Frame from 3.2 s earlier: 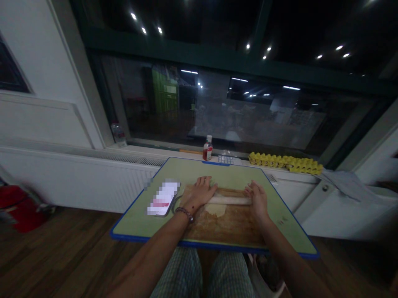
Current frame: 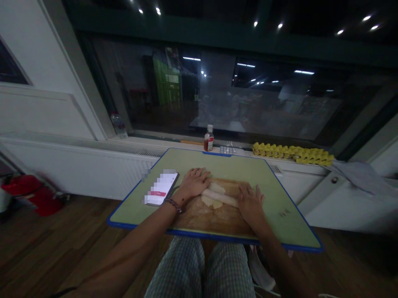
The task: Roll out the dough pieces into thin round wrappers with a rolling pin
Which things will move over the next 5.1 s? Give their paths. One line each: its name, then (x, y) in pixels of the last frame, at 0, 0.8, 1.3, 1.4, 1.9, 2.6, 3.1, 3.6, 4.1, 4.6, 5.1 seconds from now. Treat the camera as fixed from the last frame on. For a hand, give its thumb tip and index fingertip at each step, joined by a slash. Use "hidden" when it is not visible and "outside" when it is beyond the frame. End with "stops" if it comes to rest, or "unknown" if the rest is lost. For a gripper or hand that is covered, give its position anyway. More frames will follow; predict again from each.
wooden rolling pin: (221, 198) (221, 202) (221, 195) (221, 194) (219, 186) (219, 184) (217, 184) stops
left hand: (208, 180)/(210, 174) (209, 183)/(212, 176) (208, 180)/(209, 175) (208, 178)/(208, 172) (208, 170)/(206, 167) (209, 165)/(209, 164) (207, 169)/(206, 172) (207, 168)/(205, 173) (203, 169)/(202, 171) stops
right hand: (243, 196)/(241, 186) (241, 204)/(240, 195) (240, 189)/(237, 182) (239, 186)/(238, 180) (235, 174)/(236, 175) (235, 169)/(237, 170) (237, 168)/(232, 172) (235, 168)/(231, 175) (230, 173)/(228, 171) (232, 171)/(231, 168) (235, 161)/(222, 160)

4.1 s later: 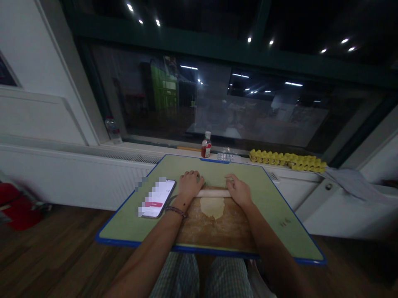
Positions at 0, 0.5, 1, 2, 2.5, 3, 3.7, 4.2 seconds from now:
left hand: (201, 177)/(199, 178) (201, 177)/(199, 179) (201, 177)/(200, 180) (201, 177)/(199, 181) (208, 178)/(207, 172) (222, 188)/(220, 186) (222, 188)/(222, 187) (223, 189)/(223, 187)
right hand: (228, 181)/(226, 179) (231, 178)/(229, 175) (233, 168)/(220, 167) (240, 167)/(227, 165) (235, 170)/(226, 163) unknown

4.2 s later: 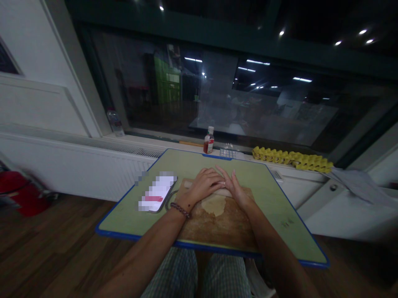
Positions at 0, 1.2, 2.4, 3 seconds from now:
left hand: (225, 186)/(225, 184) (207, 178)/(208, 181) (210, 184)/(208, 170) (210, 180)/(205, 169)
right hand: (231, 171)/(214, 170) (221, 187)/(221, 179) (228, 184)/(226, 179) (224, 183)/(221, 179)

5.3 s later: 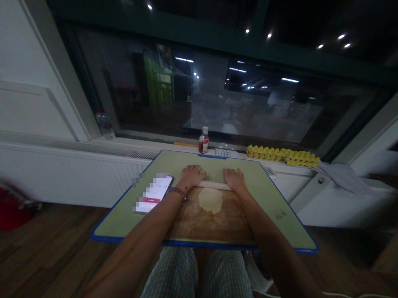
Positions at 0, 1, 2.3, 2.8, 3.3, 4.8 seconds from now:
wooden rolling pin: (215, 185) (214, 187) (217, 197) (217, 197) (217, 204) (216, 199)
left hand: (205, 173)/(201, 167) (208, 176)/(203, 171) (209, 185)/(205, 173) (211, 181)/(202, 169) (208, 196)/(207, 183) (204, 181)/(199, 177)
right hand: (224, 173)/(224, 171) (221, 176)/(221, 174) (228, 188)/(228, 184) (229, 188)/(228, 186) (227, 196)/(225, 191) (228, 190)/(224, 187)

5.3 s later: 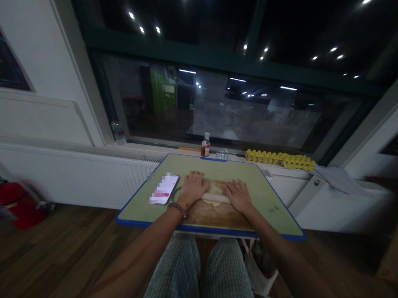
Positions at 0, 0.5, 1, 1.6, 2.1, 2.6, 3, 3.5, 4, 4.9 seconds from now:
wooden rolling pin: (216, 198) (216, 191) (216, 191) (216, 189) (230, 181) stops
left hand: (207, 182)/(204, 178) (208, 170)/(207, 171) (208, 168)/(207, 172) (207, 169)/(209, 171) (210, 175)/(213, 173) (210, 178)/(212, 173) (218, 198)/(202, 185) (224, 201)/(216, 187) (216, 203)/(217, 186) (218, 201)/(227, 190)
right hand: (226, 190)/(225, 185) (227, 174)/(228, 174) (224, 177)/(226, 181) (209, 192)/(214, 186) (224, 180)/(226, 175) (223, 181)/(230, 184) (231, 180)/(228, 174) (226, 180)/(228, 178) (227, 181)/(228, 179) (224, 180)/(225, 176)

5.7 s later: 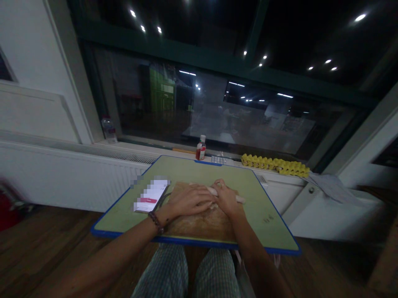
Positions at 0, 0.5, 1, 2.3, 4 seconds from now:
wooden rolling pin: (217, 193) (215, 195) (214, 195) (216, 205) (212, 197)
left hand: (212, 204)/(216, 204) (203, 186)/(202, 186) (209, 189)/(203, 178) (210, 195)/(212, 186) (207, 187)/(204, 182)

